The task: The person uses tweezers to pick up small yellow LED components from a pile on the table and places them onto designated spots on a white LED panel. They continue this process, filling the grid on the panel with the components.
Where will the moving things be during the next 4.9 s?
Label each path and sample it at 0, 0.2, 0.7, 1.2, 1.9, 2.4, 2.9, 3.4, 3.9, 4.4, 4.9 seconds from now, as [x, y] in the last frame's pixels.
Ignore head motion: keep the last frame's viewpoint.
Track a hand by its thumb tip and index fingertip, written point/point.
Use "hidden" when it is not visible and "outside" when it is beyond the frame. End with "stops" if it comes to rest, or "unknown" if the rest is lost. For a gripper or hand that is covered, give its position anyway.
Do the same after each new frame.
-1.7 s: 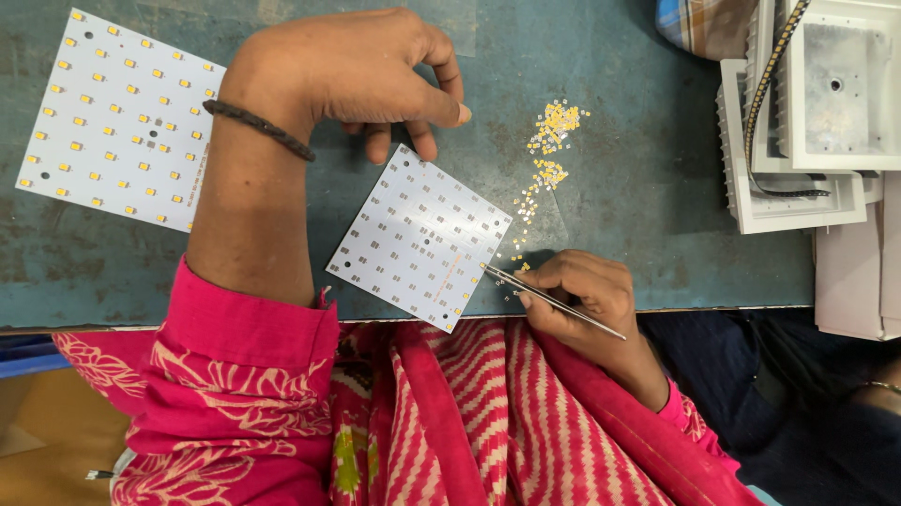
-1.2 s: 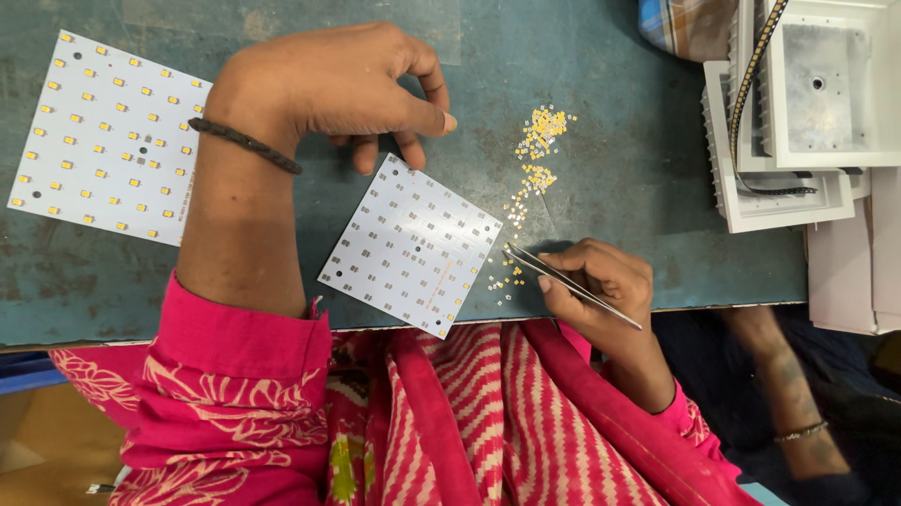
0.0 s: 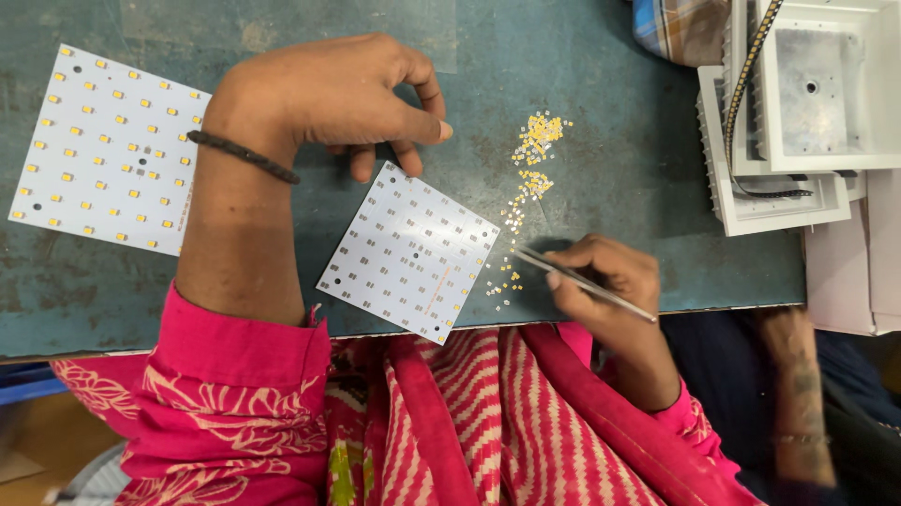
metal tweezers: [583, 284] [586, 281] [579, 283] [564, 280] [591, 271] [585, 271] [572, 268] [592, 258] [586, 259] [582, 261] [554, 263]
left hand: [443, 135]/[431, 126] [442, 133]/[431, 125] [441, 133]/[430, 124] [444, 136]/[431, 127] [443, 138]/[429, 128] [445, 137]/[431, 128] [444, 142]/[433, 132] [449, 141]/[435, 133] [449, 147]/[437, 136] stops
right hand: [551, 272]/[556, 261] [558, 266]/[564, 259] [548, 274]/[557, 263] [534, 273]/[539, 262] [562, 256]/[568, 249] [555, 262]/[561, 251] [540, 260]/[546, 251] [561, 247]/[564, 237] [555, 243]/[561, 234] [550, 247]/[555, 234] [523, 257]/[526, 242]

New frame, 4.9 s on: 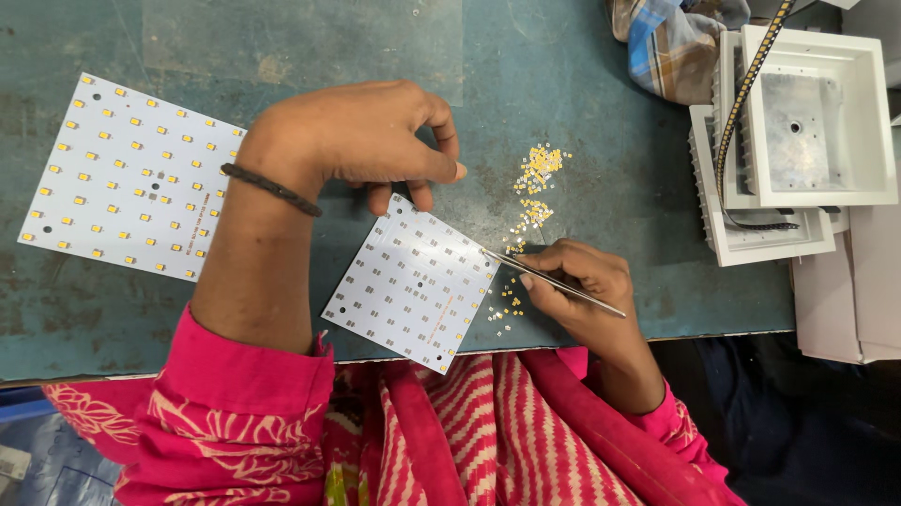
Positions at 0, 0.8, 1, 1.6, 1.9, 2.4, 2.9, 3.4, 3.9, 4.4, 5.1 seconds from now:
metal tweezers: [555, 282] [587, 280] [587, 284] [545, 275] [538, 273] [556, 285] [553, 284] [536, 277] [536, 278] [586, 251] [580, 253]
right hand: [524, 276]/[527, 261] [558, 260]/[564, 257] [556, 261]/[560, 257] [515, 271]/[518, 257] [507, 267]/[510, 254] [525, 279]/[532, 268] [523, 278]/[524, 263] [510, 273]/[513, 255] [506, 272]/[508, 255] [559, 236]/[560, 226] [549, 241]/[554, 227]

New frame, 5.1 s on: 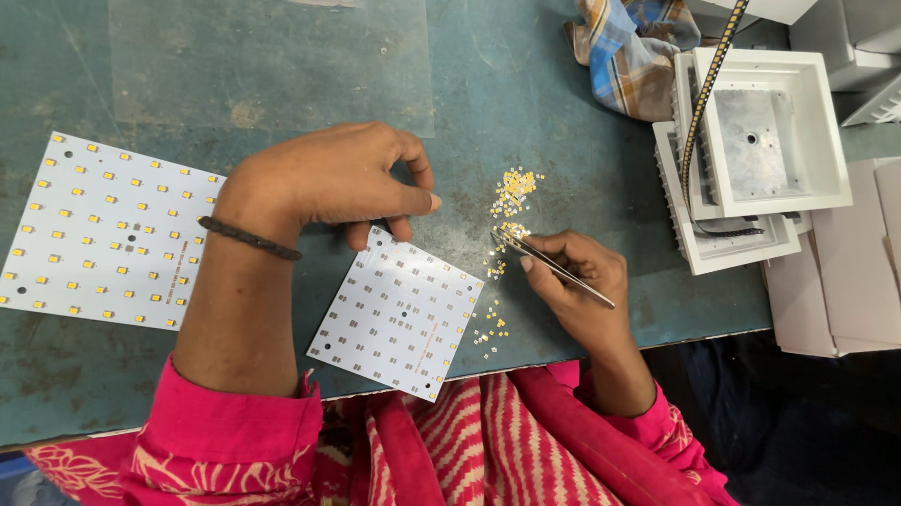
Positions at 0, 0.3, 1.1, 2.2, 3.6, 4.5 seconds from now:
metal tweezers: [558, 268] [558, 268] [501, 292] [594, 268] [558, 316] [535, 278]
left hand: [434, 208]/[418, 197] [436, 208]/[421, 196] [427, 210]/[414, 210] [443, 201]/[434, 192] [454, 210]/[446, 202] [451, 201]/[443, 188]
right hand: [528, 259]/[531, 245] [529, 257]/[533, 243] [471, 287]/[472, 268] [568, 252]/[566, 249] [529, 309]/[541, 302] [502, 269]/[502, 262]

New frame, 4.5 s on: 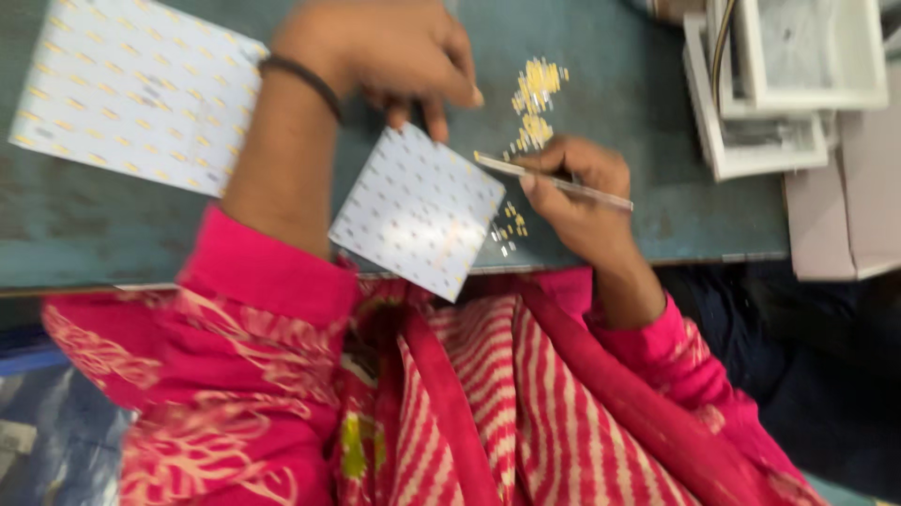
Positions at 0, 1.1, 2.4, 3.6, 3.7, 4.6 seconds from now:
metal tweezers: [555, 181] [525, 198] [614, 260] [576, 265] [573, 268] [458, 241]
partly filled white LED panel: [418, 211] [418, 211] [419, 214] [365, 265] [362, 262] [369, 284]
left hand: [471, 100]/[462, 95] [497, 104]/[465, 114] [432, 295]/[452, 286] [340, 349]/[361, 341] [335, 347]/[353, 329] [372, 360]/[393, 350]
right hand: [521, 172]/[521, 166] [489, 194]/[497, 184] [588, 243]/[587, 236] [546, 256]/[553, 241] [543, 259]/[551, 244] [421, 235]/[429, 218]

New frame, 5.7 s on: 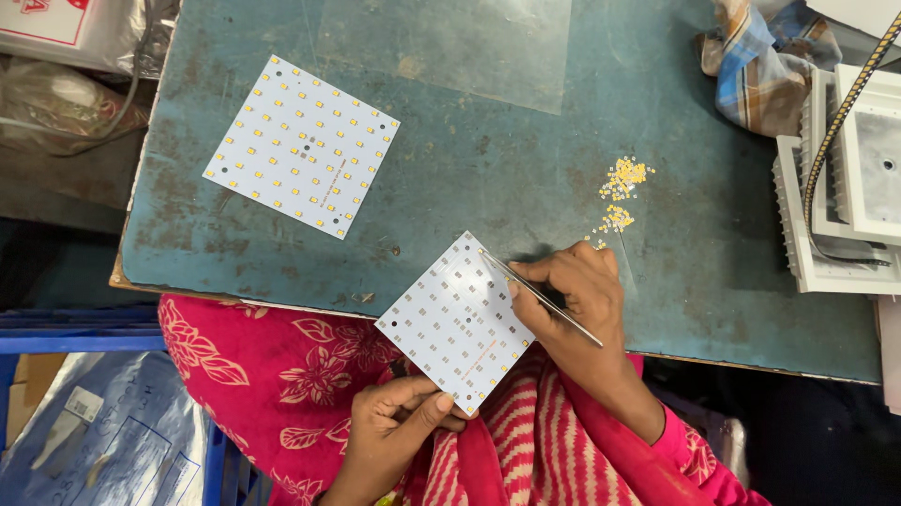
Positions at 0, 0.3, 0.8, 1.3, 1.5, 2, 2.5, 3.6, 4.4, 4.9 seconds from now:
metal tweezers: [543, 298] [542, 298] [542, 297] [683, 282] [677, 284] [678, 286] [672, 285] [546, 283] [668, 226] [698, 208]
partly filled white LED panel: [459, 322] [459, 321] [461, 321] [460, 327] [456, 332] [448, 333] [447, 334] [477, 329] [473, 318] [459, 293]
left hand: [444, 397]/[460, 391] [445, 396]/[461, 391] [448, 396]/[464, 393] [452, 394]/[460, 385] [451, 401]/[459, 390] [424, 391]/[443, 384] [430, 391]/[440, 377] [453, 393]/[473, 390] [451, 386]/[469, 389] [437, 362]/[448, 352]
right hand: [512, 287]/[521, 274] [511, 286]/[520, 273] [509, 284]/[520, 272] [651, 260]/[647, 257] [649, 271]/[648, 270] [650, 272]/[656, 269] [642, 275]/[651, 269] [506, 273]/[515, 262] [671, 207]/[652, 219] [720, 188]/[702, 206]

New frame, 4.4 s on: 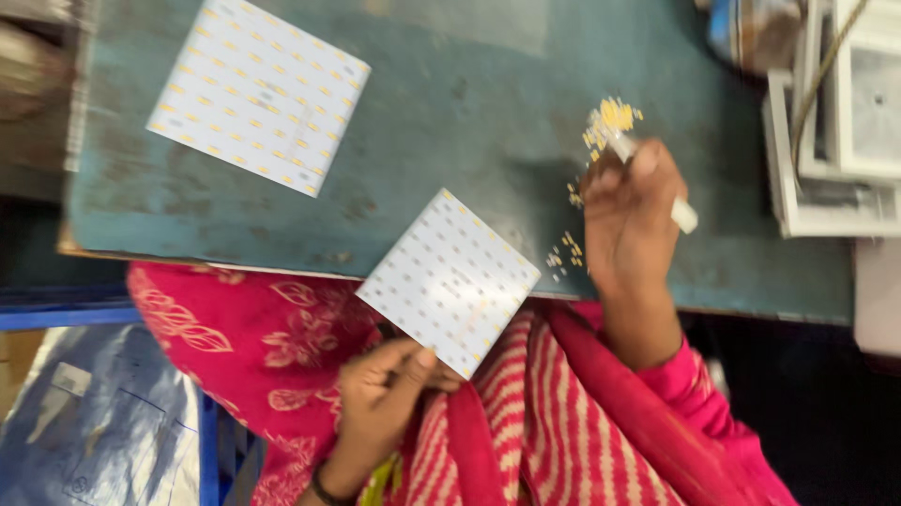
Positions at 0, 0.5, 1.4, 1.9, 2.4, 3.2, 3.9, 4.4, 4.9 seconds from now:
metal tweezers: [650, 179] [682, 159] [732, 261] [545, 318] [538, 230] [670, 158] [676, 147] [697, 214] [688, 236]
partly filled white LED panel: [448, 284] [432, 259] [408, 259] [399, 267] [402, 262] [446, 269] [539, 208] [553, 223] [551, 236]
pile of small yellow LED components: [610, 126] [610, 126] [610, 126] [610, 126] [610, 126] [655, 100] [662, 122] [667, 137] [667, 137]
left hand: [426, 355]/[446, 357] [411, 332]/[423, 321] [387, 334]/[398, 322] [377, 342]/[389, 330] [381, 333]/[396, 330] [378, 258]/[371, 280] [527, 115]/[521, 135] [503, 61]/[498, 39] [525, 360]/[524, 313]
right hand: [653, 157]/[634, 172] [705, 136]/[686, 158] [743, 282]/[700, 265] [536, 381]/[528, 325] [501, 266]/[519, 211] [640, 176]/[636, 139] [662, 122]/[631, 117] [699, 196]/[683, 179] [688, 224]/[674, 202]

